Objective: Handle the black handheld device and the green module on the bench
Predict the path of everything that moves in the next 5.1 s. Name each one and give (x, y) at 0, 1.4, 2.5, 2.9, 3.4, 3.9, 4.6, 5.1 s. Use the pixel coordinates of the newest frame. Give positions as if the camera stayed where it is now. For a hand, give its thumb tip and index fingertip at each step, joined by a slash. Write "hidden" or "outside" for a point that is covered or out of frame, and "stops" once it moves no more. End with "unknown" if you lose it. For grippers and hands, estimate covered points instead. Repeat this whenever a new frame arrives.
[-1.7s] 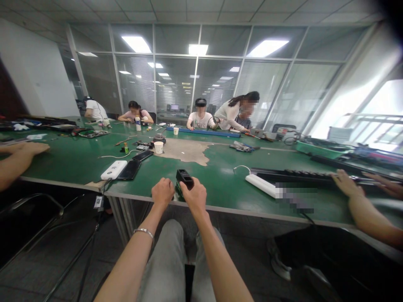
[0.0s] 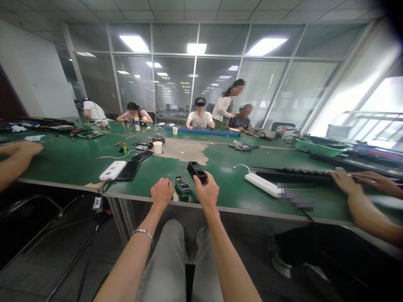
black handheld device casing: (197, 172) (201, 183) (183, 184) (183, 186) (183, 185) (186, 175) (203, 179) (201, 183)
right hand: (198, 177)/(204, 172) (202, 188)/(207, 183) (184, 190)/(188, 185) (183, 192)/(189, 185) (183, 191)/(188, 187) (185, 181)/(191, 176) (204, 184)/(209, 180) (202, 189)/(208, 183)

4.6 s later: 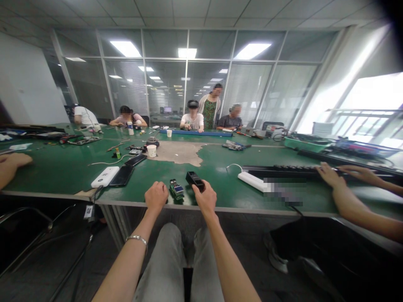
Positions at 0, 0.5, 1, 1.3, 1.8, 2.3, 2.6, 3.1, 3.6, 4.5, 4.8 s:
black handheld device casing: (195, 180) (194, 185) (194, 186) (194, 185) (193, 186) (193, 186) (189, 179) (179, 179) (176, 182) (175, 189) (175, 189)
left hand: (165, 186)/(164, 189) (165, 186)/(164, 189) (163, 185)/(163, 187) (161, 182)/(161, 186) (155, 180)/(154, 186) (152, 182)/(153, 186) (154, 183)/(155, 188) stops
right hand: (196, 185)/(201, 181) (195, 190)/(201, 184) (194, 191)/(204, 182) (196, 191)/(201, 184) (192, 192)/(199, 184) (195, 191)/(200, 184) (191, 184)/(198, 178) (180, 183)/(186, 178) (175, 186)/(182, 180) (175, 196)/(182, 185) (173, 195)/(184, 184)

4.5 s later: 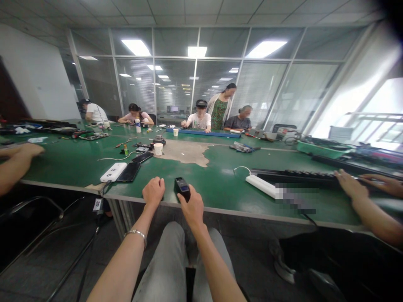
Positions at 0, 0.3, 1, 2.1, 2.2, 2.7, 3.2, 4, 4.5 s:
black handheld device casing: (182, 188) (182, 188) (186, 173) (198, 185) (198, 186) (199, 187) (197, 181) (184, 180) (182, 187)
right hand: (182, 195)/(189, 185) (180, 194)/(191, 184) (186, 180)/(194, 173) (198, 192)/(208, 185) (198, 192)/(209, 184) (201, 192)/(205, 187) (200, 187)/(204, 183) (184, 185)/(190, 181) (182, 193)/(188, 186)

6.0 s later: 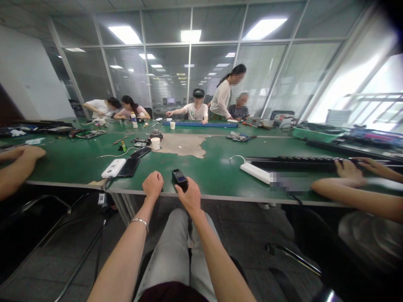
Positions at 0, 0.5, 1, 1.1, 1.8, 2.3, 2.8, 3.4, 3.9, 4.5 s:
black handheld device casing: (179, 180) (180, 180) (179, 180) (179, 180) (181, 166) (194, 176) (194, 174) (179, 173) (177, 179) (178, 175)
right hand: (178, 186)/(187, 177) (178, 185)/(184, 180) (177, 184)/(187, 176) (177, 185)/(185, 177) (181, 172)/(188, 166) (195, 180)/(201, 175) (193, 178)/(199, 174) (178, 177)/(184, 174) (177, 185)/(183, 181) (177, 179)/(183, 174)

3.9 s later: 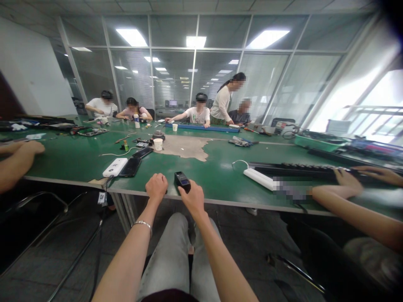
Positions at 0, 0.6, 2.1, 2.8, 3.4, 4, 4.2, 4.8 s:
black handheld device casing: (182, 181) (183, 177) (199, 179) (188, 173) (183, 178) (183, 181) (183, 182) (193, 168)
right hand: (182, 188)/(188, 183) (183, 181)/(188, 176) (200, 185)/(206, 179) (188, 178)/(193, 173) (183, 183)/(188, 178) (182, 186)/(192, 177) (183, 186)/(190, 179) (194, 173)/(200, 167)

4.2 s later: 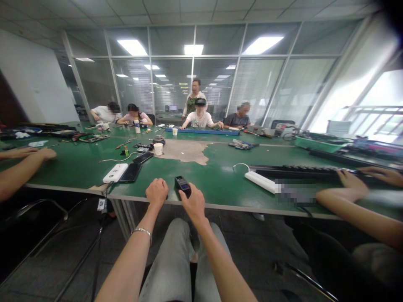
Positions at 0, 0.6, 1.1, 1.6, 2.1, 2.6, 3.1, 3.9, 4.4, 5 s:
black handheld device casing: (183, 186) (192, 172) (198, 184) (198, 184) (192, 176) (184, 179) (182, 186) (184, 187) (183, 186) (195, 174)
right hand: (182, 190)/(189, 183) (193, 177)/(199, 171) (199, 187)/(205, 181) (198, 189)/(208, 181) (195, 181)/(199, 177) (184, 183)/(190, 179) (182, 189)/(189, 184) (182, 193)/(192, 183) (184, 191)/(188, 185) (198, 181)/(203, 175)

